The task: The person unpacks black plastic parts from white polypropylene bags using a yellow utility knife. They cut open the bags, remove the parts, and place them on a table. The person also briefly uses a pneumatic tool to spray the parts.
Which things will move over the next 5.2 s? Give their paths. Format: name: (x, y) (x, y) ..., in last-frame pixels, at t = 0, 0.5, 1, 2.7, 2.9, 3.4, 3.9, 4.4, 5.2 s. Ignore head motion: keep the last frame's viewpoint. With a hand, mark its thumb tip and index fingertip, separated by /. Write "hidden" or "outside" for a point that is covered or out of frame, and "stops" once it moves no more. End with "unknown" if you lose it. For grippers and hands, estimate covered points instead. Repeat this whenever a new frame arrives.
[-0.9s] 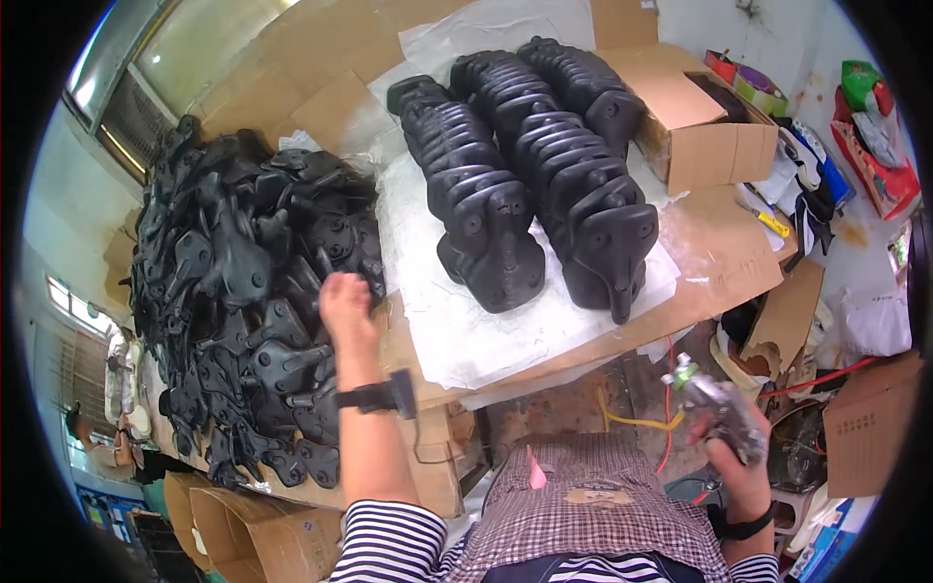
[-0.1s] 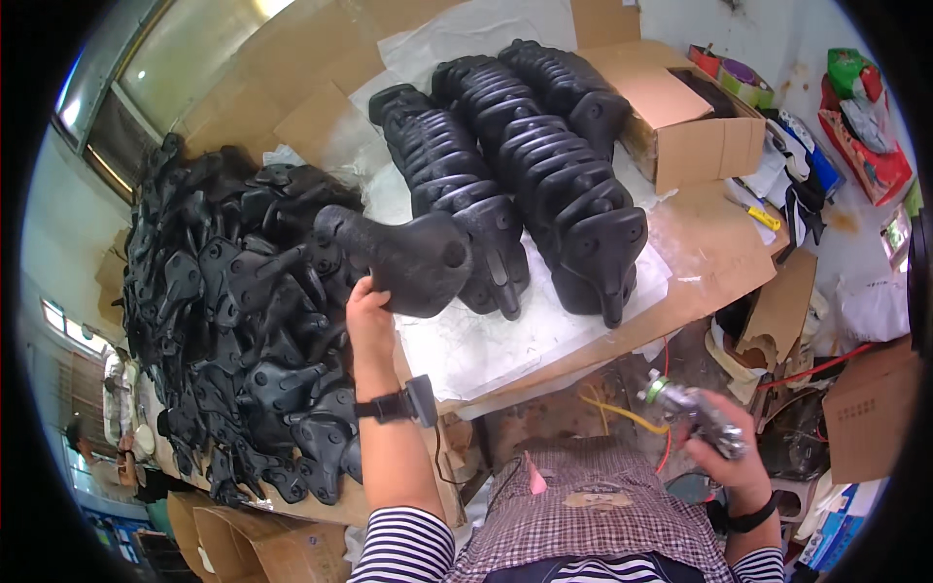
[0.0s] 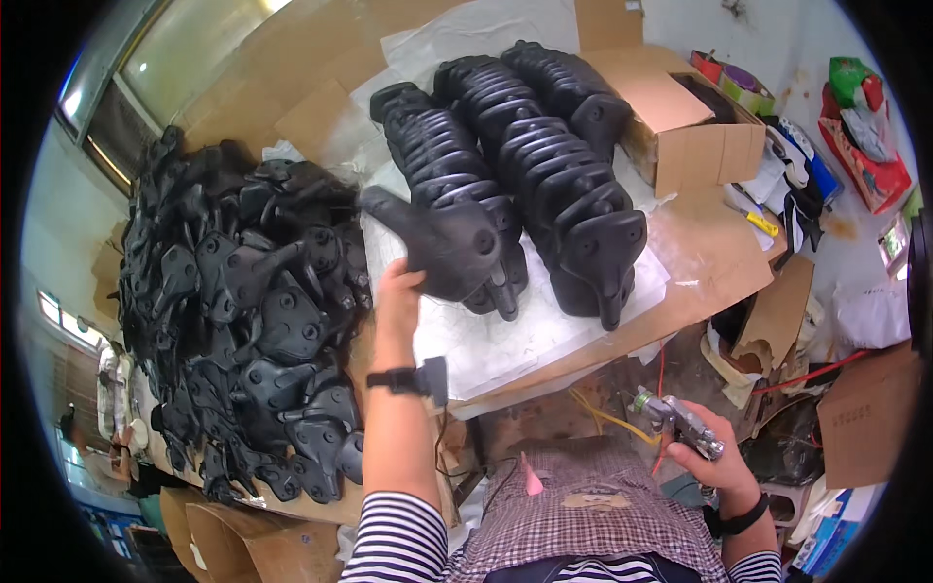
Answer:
metal pneumatic spray gun: (682, 424) (728, 390) (685, 415) (639, 403) (681, 392) (684, 379) (732, 446) (751, 470) (669, 437)
black saddle-shaped plastic part: (440, 245) (396, 294) (497, 274) hidden hidden hidden hidden hidden hidden
black saddle-shaped plastic part: hidden hidden hidden (466, 245) (466, 245) (444, 235) (481, 252) (477, 284) (451, 337)
left hand: (421, 276)/(422, 255) (385, 323)/(376, 303) (482, 291)/(471, 278) (352, 385)/(342, 382) (405, 315)/(396, 305) (396, 260)/(388, 243) (468, 267)/(458, 257) (457, 294)/(445, 269) (299, 383)/(288, 370)
right hand: (672, 452)/(674, 405) (712, 431)/(718, 366) (676, 441)/(676, 399) (629, 433)/(625, 384) (671, 431)/(678, 367) (673, 417)/(679, 359) (716, 475)/(727, 427) (735, 493)/(750, 452) (658, 468)/(658, 419)

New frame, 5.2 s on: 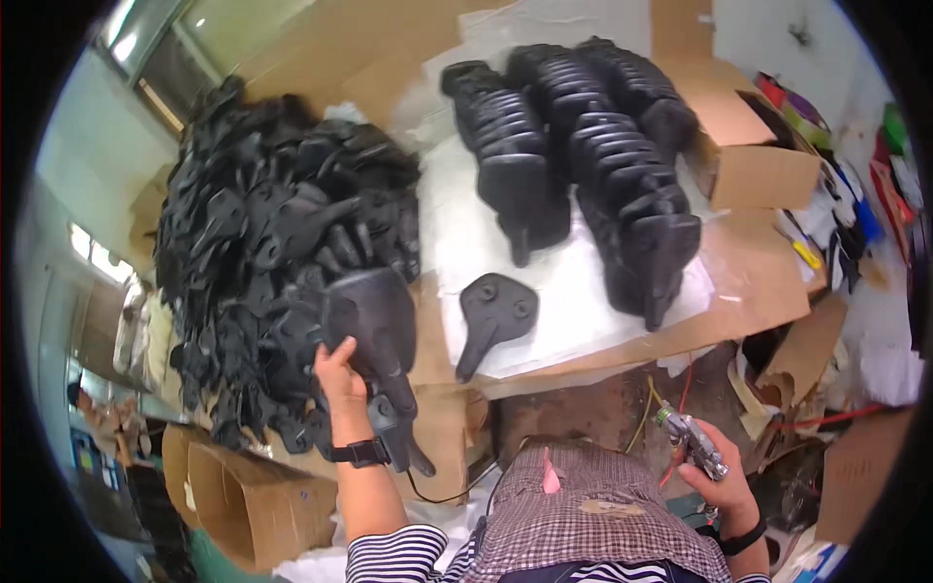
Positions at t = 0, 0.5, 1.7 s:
metal pneumatic spray gun: (694, 442) (660, 428) (701, 455)
black saddle-shaped plastic part: (494, 313) (494, 313) (484, 297)
left hand: (336, 337)/(326, 323) (351, 367)/(348, 371) (477, 297)/(475, 289)
right hand: (679, 471)/(687, 423) (649, 455)/(654, 408) (686, 489)/(698, 438)

